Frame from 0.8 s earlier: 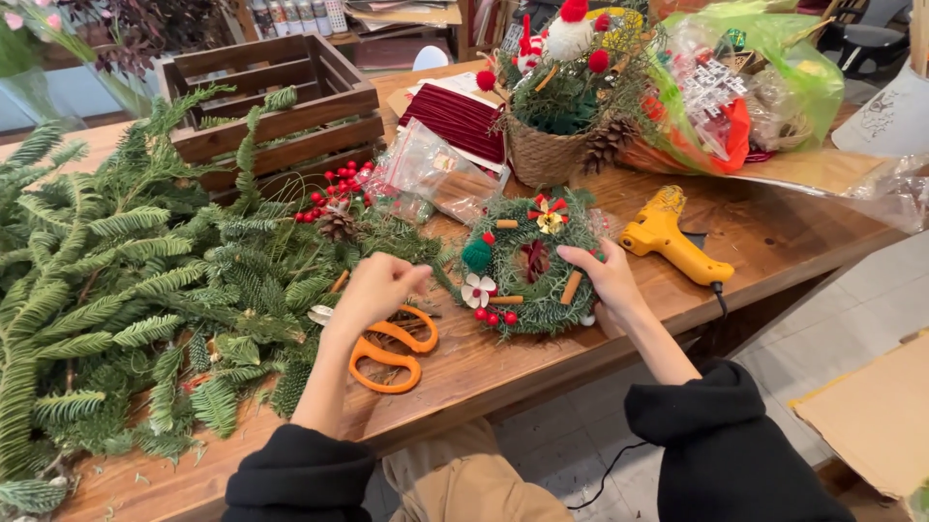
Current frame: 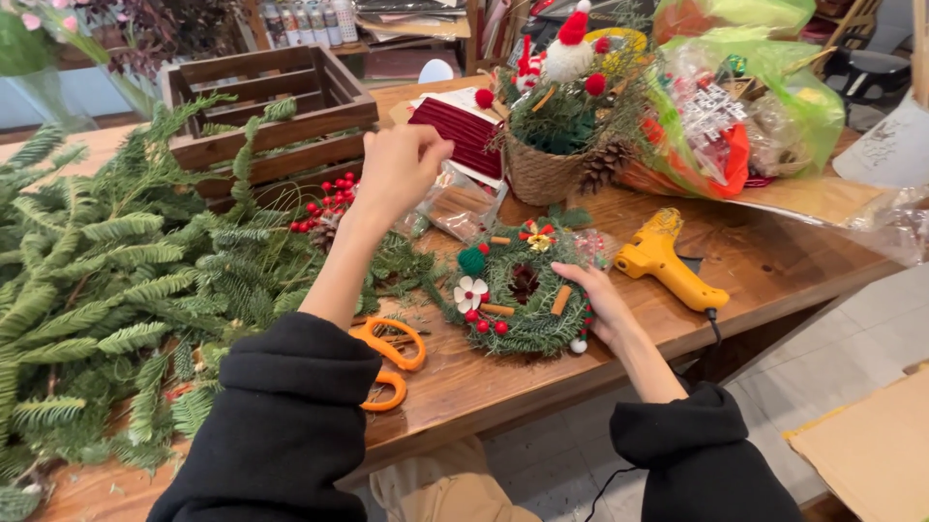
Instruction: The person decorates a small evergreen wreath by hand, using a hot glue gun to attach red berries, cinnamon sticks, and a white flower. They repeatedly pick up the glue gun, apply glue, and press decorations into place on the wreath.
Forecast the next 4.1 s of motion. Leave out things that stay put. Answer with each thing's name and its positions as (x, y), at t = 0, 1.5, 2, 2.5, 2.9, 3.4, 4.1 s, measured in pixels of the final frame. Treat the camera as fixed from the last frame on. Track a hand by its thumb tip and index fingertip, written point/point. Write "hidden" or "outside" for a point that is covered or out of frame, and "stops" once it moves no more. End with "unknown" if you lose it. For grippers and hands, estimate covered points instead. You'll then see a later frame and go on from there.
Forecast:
small decorated evergreen wreath: (520, 287) (539, 288) stops
left hand: (451, 150)/(446, 168) (355, 250)/(356, 229) (343, 226)/(345, 214) (365, 229)/(377, 226) (369, 245)/(382, 220) (319, 189)/(319, 178) (357, 233)/(364, 212)
right hand: (554, 267)/(554, 262) (572, 269)/(577, 278) (572, 269)/(573, 273) (570, 265)/(570, 268) stops

